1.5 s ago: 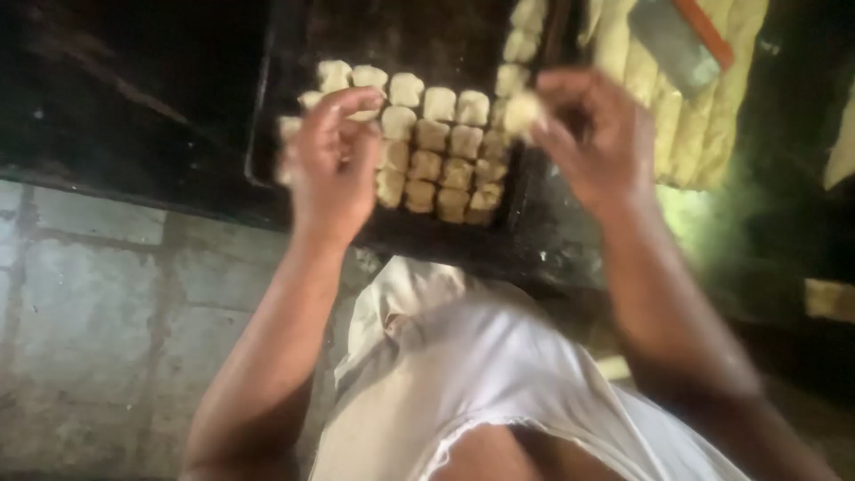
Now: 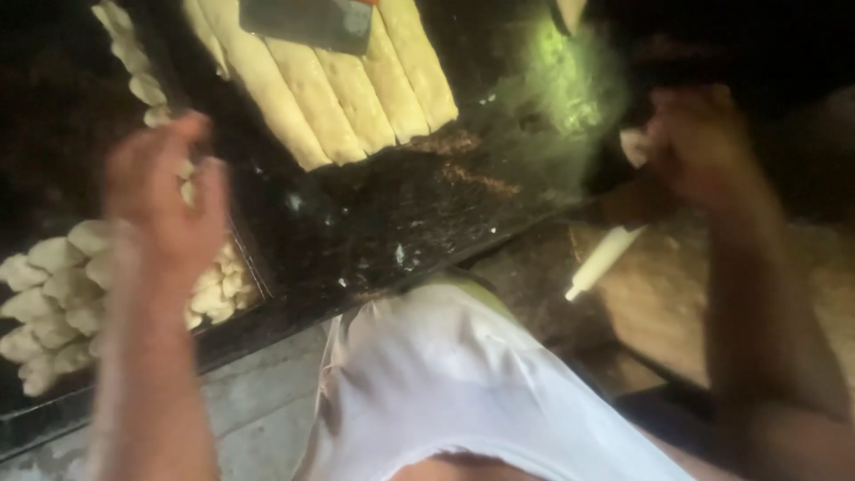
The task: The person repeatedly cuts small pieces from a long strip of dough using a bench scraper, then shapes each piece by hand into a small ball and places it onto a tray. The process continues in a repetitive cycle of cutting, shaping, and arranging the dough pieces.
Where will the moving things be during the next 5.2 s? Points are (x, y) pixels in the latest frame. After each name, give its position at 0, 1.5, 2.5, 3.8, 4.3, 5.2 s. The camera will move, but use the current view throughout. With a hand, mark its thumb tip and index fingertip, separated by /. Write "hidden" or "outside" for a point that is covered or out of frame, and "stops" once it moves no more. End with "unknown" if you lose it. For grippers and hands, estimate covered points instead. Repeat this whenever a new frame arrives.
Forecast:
small dough piece: (635, 144) (344, 272) (336, 239) (170, 171) (183, 135) (117, 160)
small dough piece: hidden (568, 175) (568, 175) hidden hidden (644, 137)
tiny dough scrap: hidden (412, 285) (289, 219) stops
left hand: (216, 167)/(205, 129) (343, 263)/(331, 270) (357, 240)/(359, 206) (179, 253)/(151, 224) (197, 124)/(186, 101) (275, 193)/(260, 167)
right hand: (647, 137)/(653, 135) (434, 271)/(443, 275) (394, 261)/(386, 235) (230, 148)/(227, 106) (355, 149)/(333, 134) (645, 146)/(657, 141)

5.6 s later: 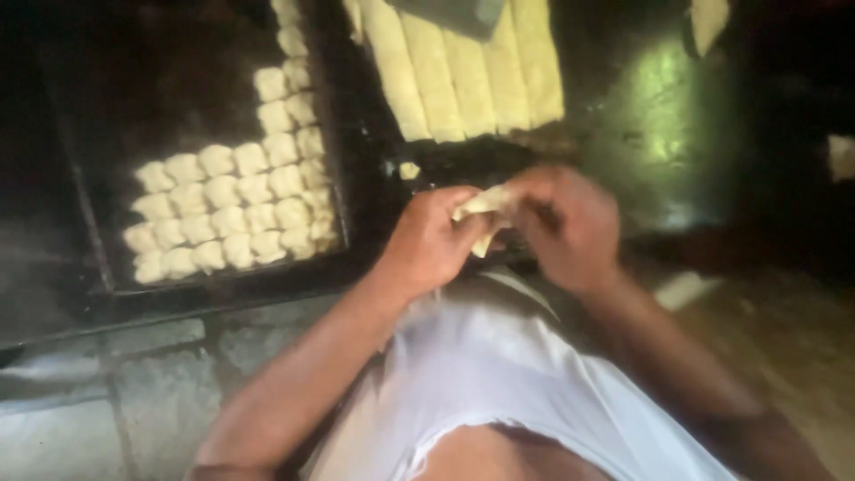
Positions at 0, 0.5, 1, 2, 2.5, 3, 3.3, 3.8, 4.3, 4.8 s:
small dough piece: (484, 208) (437, 211) (406, 210) (379, 200) (274, 146) (289, 43) (311, 48) (287, 47) stops
small dough piece: (842, 156) (842, 156) (842, 156) (842, 156) (842, 156) (842, 156) (842, 156) (842, 156) (641, 214) (274, 205)
tiny dough scrap: (409, 170) (409, 170) (409, 170) (409, 170) (409, 170) (409, 170) (409, 170) (409, 170) (409, 170) (408, 217)
left hand: (488, 218)/(498, 212) (445, 217)/(442, 203) (407, 216)/(402, 221) (415, 194)/(423, 180) (318, 171)/(251, 104) (302, 38)/(305, 39) (325, 34)/(321, 28) (228, 27)/(236, 37) (487, 213)/(491, 181) (316, 201)/(315, 187)
right hand: (503, 211)/(507, 190) (454, 205)/(449, 177) (538, 281)/(532, 264) (416, 225)/(425, 198) (358, 127)/(340, 102) (436, 53)/(416, 26) (560, 166)/(559, 154) (729, 176)/(726, 192) (649, 224)/(651, 213) (450, 204)/(438, 191)

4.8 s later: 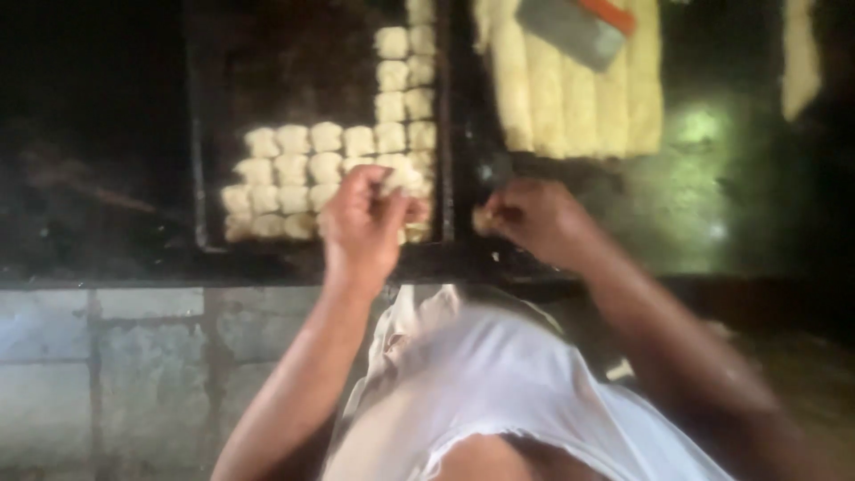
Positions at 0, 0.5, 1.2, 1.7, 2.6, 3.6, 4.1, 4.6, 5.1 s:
small dough piece: (399, 178) (509, 189) (554, 208) (573, 210) (528, 200) (509, 216) outside outside (445, 3)
left hand: (399, 185)/(399, 172) (513, 220)/(511, 202) (546, 205)/(545, 199) (557, 220)/(549, 221) (530, 209)/(533, 179) (331, 180)/(330, 147) (368, 28)/(355, 9) outside (490, 70)/(493, 42)
right hand: (515, 214)/(505, 200) (510, 210)/(512, 190) (564, 205)/(561, 177) (572, 208)/(578, 195) (538, 218)/(547, 214) (520, 227)/(522, 195) (479, 20)/outside (654, 64)/(652, 47) outside

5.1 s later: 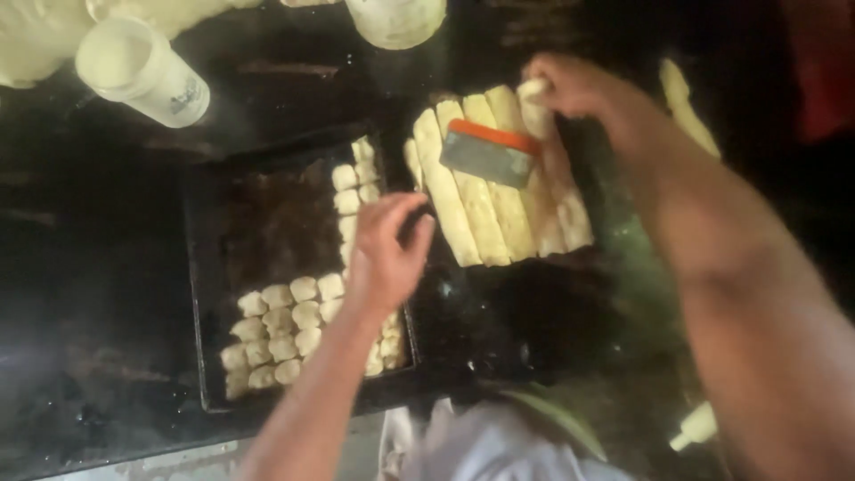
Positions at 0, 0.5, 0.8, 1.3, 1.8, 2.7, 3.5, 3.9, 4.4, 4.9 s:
bench scraper with orange handle: (489, 154) (489, 154) (489, 154) (489, 154) (489, 154) (489, 154) (489, 154) (506, 136) (601, 314) (668, 286)
long dough strip: (557, 167) (774, 387) (809, 285) (844, 297) (795, 307) (740, 300) (693, 287) (704, 281) (688, 286) (731, 269)
left hand: (428, 220)/(424, 198) (559, 278)/(605, 257) (648, 299)/(635, 280) (675, 312)/(663, 306) (637, 316)/(631, 318) (600, 312)/(595, 318) (522, 313)/(520, 298) (538, 337)/(542, 309) (544, 317)/(542, 302) (541, 309)/(537, 295)
right hand: (532, 100)/(530, 80) (825, 405)/(824, 361) (852, 268)/outside (783, 303)/(799, 267) (705, 322)/(719, 286) (641, 342)/(644, 303) (570, 262)/(565, 231) (510, 143)/(535, 98) (592, 293)/(607, 255) (670, 266)/(682, 262)

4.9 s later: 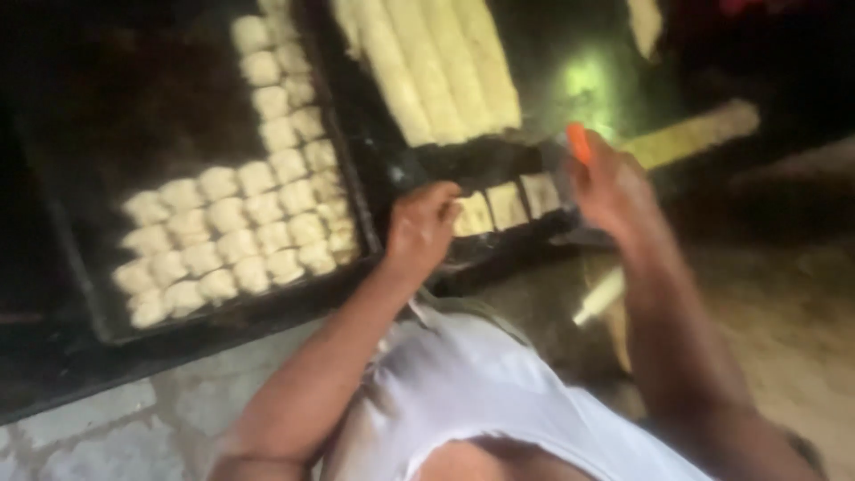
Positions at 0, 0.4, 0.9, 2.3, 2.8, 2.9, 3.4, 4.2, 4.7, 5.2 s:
bench scraper with orange handle: (572, 174) (693, 151) (805, 110) (398, 83) stops
small dough piece: (470, 214) (473, 226) (458, 227) (417, 249) (414, 244) (428, 235) (418, 241) (394, 261) (413, 248) (312, 105)
left hand: (457, 211)/(454, 196) (467, 219)/(461, 200) (456, 224)/(446, 205) (410, 258)/(408, 247) (380, 246)/(377, 228) (397, 254)/(403, 247) (416, 268)/(428, 252) (349, 259)/(282, 195) (229, 284)/(212, 257) (191, 313)/(160, 287)
right hand: (578, 160)/(590, 158) (646, 146)/(658, 126) (724, 115)/(742, 98) (412, 235)/(403, 224) (427, 250)/(424, 246) (429, 222)/(418, 203) (421, 251)/(419, 242) (408, 228)/(395, 198) (412, 269)/(411, 233) (273, 27)/outside

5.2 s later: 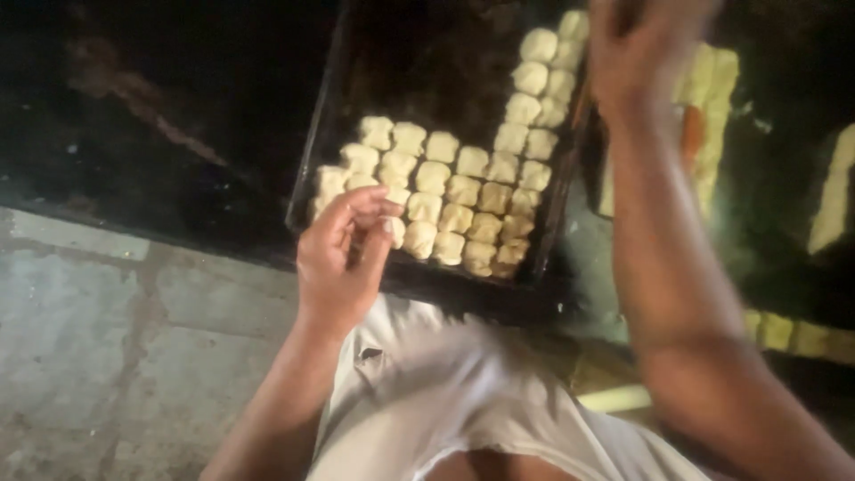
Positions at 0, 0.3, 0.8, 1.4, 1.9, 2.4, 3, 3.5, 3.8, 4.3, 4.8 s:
small dough piece: (549, 108) outside (534, 1) outside (529, 18) stops
small dough piece: (619, 303) (619, 303) (619, 303) (619, 303) (619, 303) (619, 303) (582, 293) (571, 286) (590, 295) (632, 299) (587, 270)
left hand: (385, 225)/(383, 190) (353, 218)/(348, 189) (355, 214)/(357, 196) (360, 217)/(362, 203) (385, 217)/(383, 200) (488, 243)/(496, 229) (567, 289)/(572, 278) (551, 274)/(574, 267) (575, 280)/(573, 279) (631, 320)/(643, 267) (587, 287)/(584, 260)
right hand: (570, 29)/outside outside (547, 7)/outside outside outside (629, 287)/(641, 275) (605, 300)/(619, 278) (556, 314)/(583, 289) (593, 290)/(605, 290) (608, 297)/(622, 283) (594, 299)/(612, 298)

